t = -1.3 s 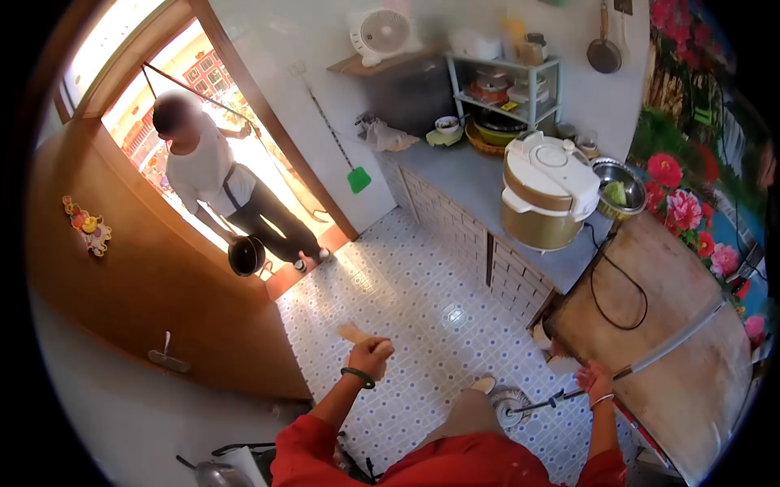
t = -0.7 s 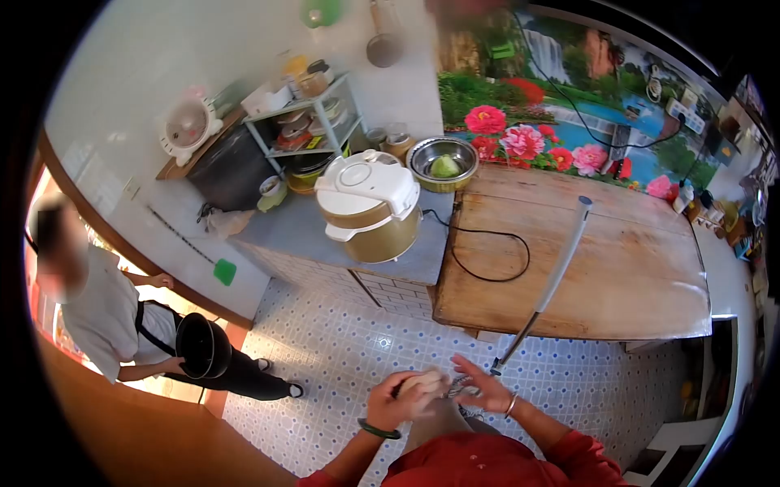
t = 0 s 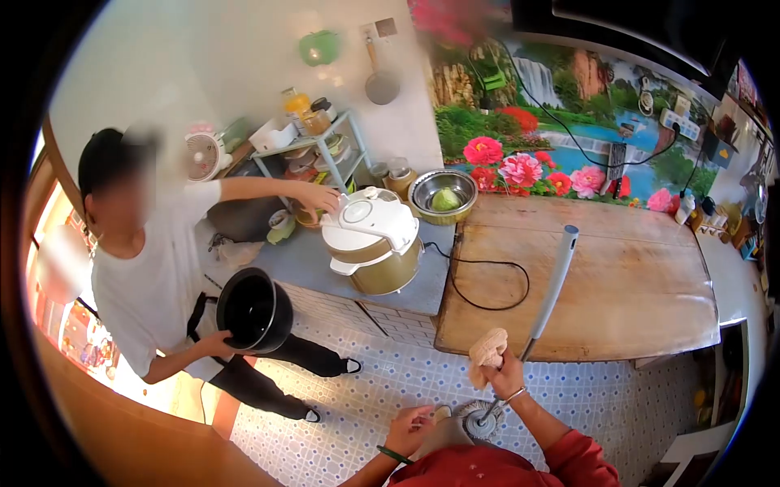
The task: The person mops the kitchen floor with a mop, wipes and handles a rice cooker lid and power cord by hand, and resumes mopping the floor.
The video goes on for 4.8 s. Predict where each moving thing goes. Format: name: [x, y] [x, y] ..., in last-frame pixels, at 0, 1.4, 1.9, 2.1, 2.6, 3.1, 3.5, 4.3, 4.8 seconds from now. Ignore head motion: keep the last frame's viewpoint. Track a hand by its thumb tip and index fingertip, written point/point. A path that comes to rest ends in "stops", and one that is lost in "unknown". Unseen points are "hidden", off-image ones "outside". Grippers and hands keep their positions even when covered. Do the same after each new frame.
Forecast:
pale pink cloth: [486, 353] [491, 330] [489, 324] [488, 324] [491, 326] stops
left hand: [433, 423]/[430, 407] [390, 394]/[389, 384] [370, 338]/[371, 330] [373, 338]/[374, 331] [369, 336]/[369, 329] [366, 340]/[367, 333] [363, 345]/[366, 339] [313, 256]/[314, 246] [311, 221]/[309, 216]
right hand: [481, 366]/[491, 345] [491, 341]/[501, 318] [482, 334]/[498, 311] [482, 334]/[496, 311] [485, 336]/[496, 313] [482, 336]/[497, 312] [482, 336]/[497, 313] [483, 336]/[498, 312] [453, 282]/[465, 273]

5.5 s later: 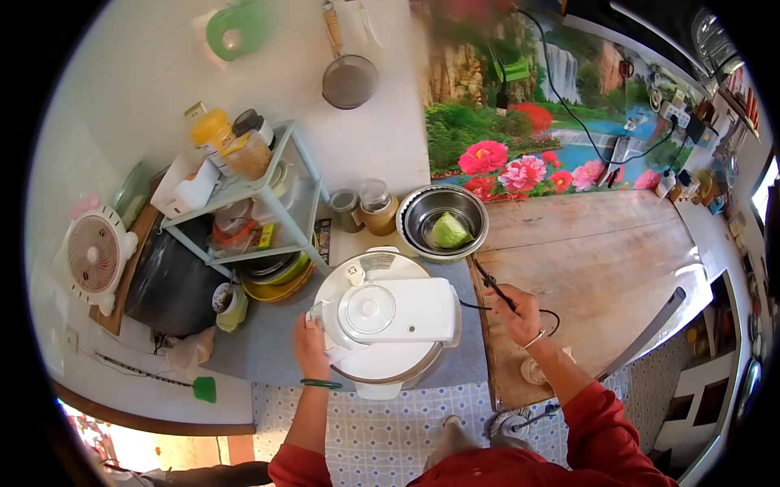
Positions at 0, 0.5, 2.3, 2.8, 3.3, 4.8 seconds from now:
white and gold rice cooker: [383, 319] [384, 320] [387, 460] hidden hidden [643, 380]
black power cord: [512, 307] [468, 304] [391, 355] hidden hidden [660, 383]
left hand: [307, 324]/[305, 316] [333, 373]/[335, 364] outside unknown
right hand: [496, 297]/[491, 293] [448, 280]/[439, 273] [398, 368]/[388, 354] unknown

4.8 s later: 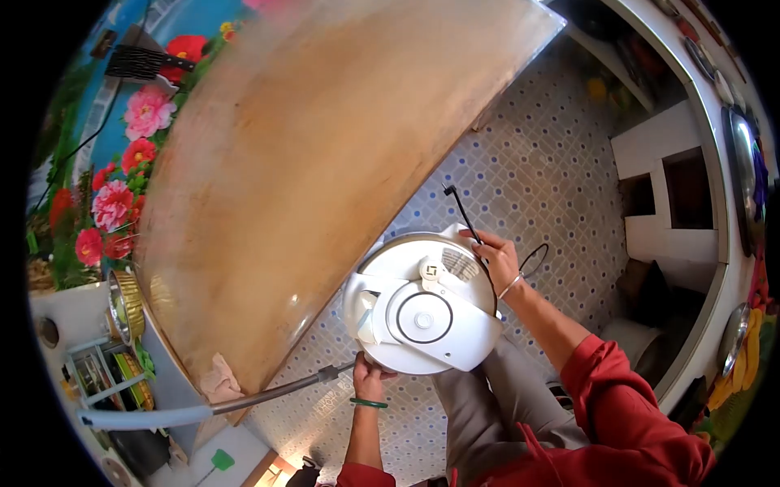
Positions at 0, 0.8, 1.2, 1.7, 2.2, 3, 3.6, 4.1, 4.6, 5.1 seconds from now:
white and gold rice cooker: [423, 304] [405, 278] [417, 275] [437, 288] [480, 275] [461, 238] [432, 230] [426, 233] stops
black power cord: [494, 280] [506, 220] [502, 197] [496, 250] [522, 230] [529, 215] [496, 240] [494, 240] [506, 228] [516, 179]
left hand: [379, 357]/[377, 349] [357, 330]/[353, 319] [381, 333]/[377, 322] [403, 348]/[398, 337] [450, 335]/[442, 326] [427, 281]/[425, 274] [398, 266]/[399, 261] [395, 268]/[397, 263] [383, 252]/[374, 247] [409, 242]/[382, 231]
right hand: [477, 250]/[465, 237] [440, 204]/[428, 194] [438, 195]/[427, 187] [476, 219]/[465, 210] [518, 216]/[508, 209] [497, 197]/[492, 191] [467, 191]/[460, 187] [460, 195]/[453, 190] [473, 180]/[470, 172] [442, 256]/[433, 227]

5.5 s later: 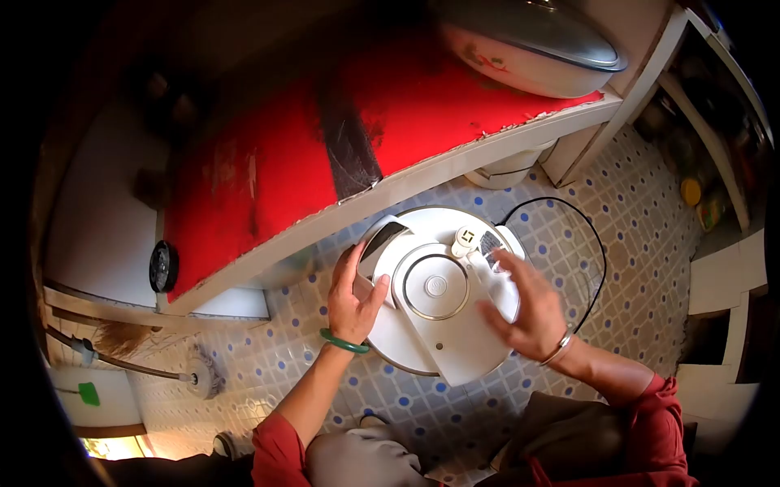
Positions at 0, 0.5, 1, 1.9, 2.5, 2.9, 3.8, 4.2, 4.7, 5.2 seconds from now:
white and gold rice cooker: [441, 292] [439, 289] [440, 289] [440, 293] [425, 292] [424, 294] [450, 283] [450, 283] [437, 293] [431, 244]
black power cord: [603, 253] [603, 253] [603, 253] [603, 253] [603, 253] [607, 264] [390, 310] [391, 341] [399, 354] [395, 296]
left hand: [385, 280]/[363, 246] [383, 282]/[361, 248] [383, 286]/[360, 249] [355, 316]/[346, 294] [392, 335]/[417, 338] [386, 329]/[411, 335] [376, 317]/[378, 297] [363, 330]/[347, 285] [377, 343]/[357, 290] [355, 279]/[337, 236]
right hand: [486, 308]/[503, 256] [521, 285]/[519, 288] [521, 286]/[519, 261] [539, 257]/[523, 264] [572, 290]/[581, 279] [594, 264]/[597, 257] [424, 362]/[406, 332] [498, 352]/[483, 329] [519, 325]/[500, 342] [487, 273]/[464, 284]

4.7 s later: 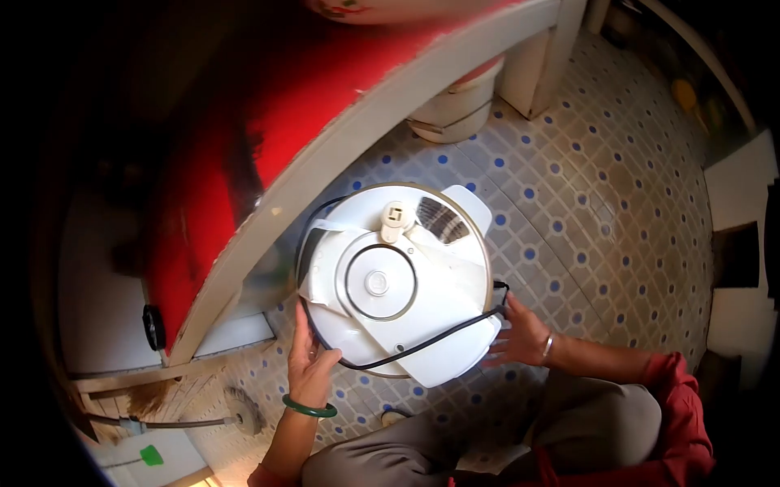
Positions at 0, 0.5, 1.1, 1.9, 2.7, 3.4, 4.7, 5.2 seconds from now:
white and gold rice cooker: [397, 282] [375, 231] [334, 224] [340, 231] [330, 222] [333, 231] stops
black power cord: [353, 365] [347, 299] [349, 216] [349, 217] [345, 239] [327, 260] stops
left hand: [337, 354]/[307, 303] [301, 292]/[278, 252] [225, 238]/[226, 233] [227, 248]/[226, 244] [274, 250]/[258, 246] [297, 298]/[277, 281] [482, 429]/[473, 395] [475, 448]/[474, 406]
right hand: [511, 294]/[498, 314] [457, 242]/[438, 259] [359, 213]/[348, 222] [352, 214]/[340, 223] [320, 231]/[315, 242] [364, 281]/[364, 287] unknown

